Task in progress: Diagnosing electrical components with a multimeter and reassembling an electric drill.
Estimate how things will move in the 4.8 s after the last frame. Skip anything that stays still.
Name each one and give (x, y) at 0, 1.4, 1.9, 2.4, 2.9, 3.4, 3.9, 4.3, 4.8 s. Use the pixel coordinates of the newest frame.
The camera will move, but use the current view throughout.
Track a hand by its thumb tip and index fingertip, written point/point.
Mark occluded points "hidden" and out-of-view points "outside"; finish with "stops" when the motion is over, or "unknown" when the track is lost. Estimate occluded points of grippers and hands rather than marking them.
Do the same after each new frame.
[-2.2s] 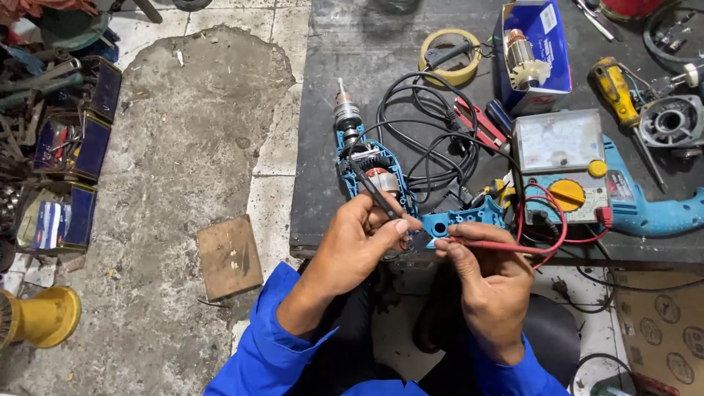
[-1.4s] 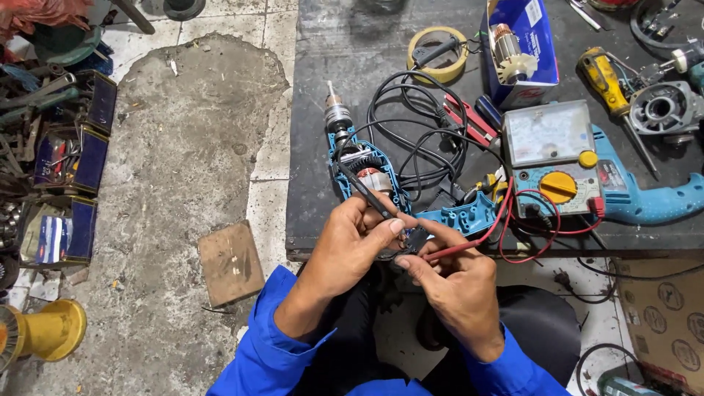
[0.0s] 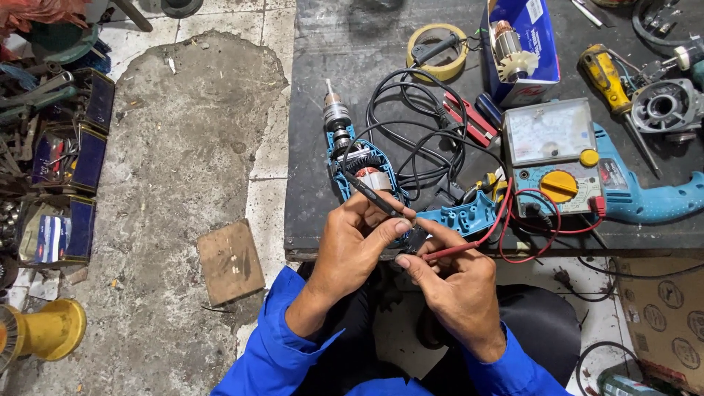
red multimeter probe: (445, 252) (457, 251) (460, 253) (468, 247) stops
left hand: (407, 223)/(401, 210) (397, 212)/(395, 203) stops
right hand: (401, 259)/(415, 219) (434, 251)/(434, 239) (432, 251)/(433, 240) (449, 245)/(449, 237) stops

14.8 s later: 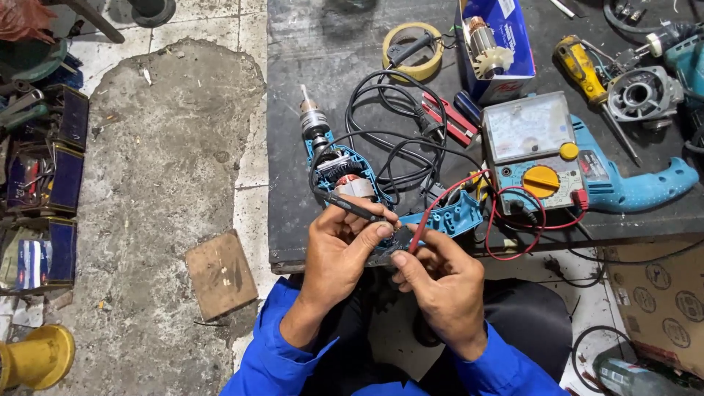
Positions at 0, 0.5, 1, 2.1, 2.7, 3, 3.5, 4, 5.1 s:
red multimeter probe: (420, 231) (421, 232) (420, 233) (420, 233) (425, 233) (462, 244) (450, 255) (448, 255) (457, 250)
left hand: (387, 224)/(383, 213) (392, 239)/(384, 224) (385, 228)/(377, 219) (387, 233)/(383, 224) (384, 227)/(378, 219) stops
right hand: (396, 256)/(403, 228) (397, 256)/(409, 225) (397, 258)/(407, 229) (397, 259)/(408, 229) (403, 258)/(414, 229) (441, 248)/(442, 239) (422, 255)/(429, 244) (419, 255)/(425, 245) (428, 248)/(436, 238)

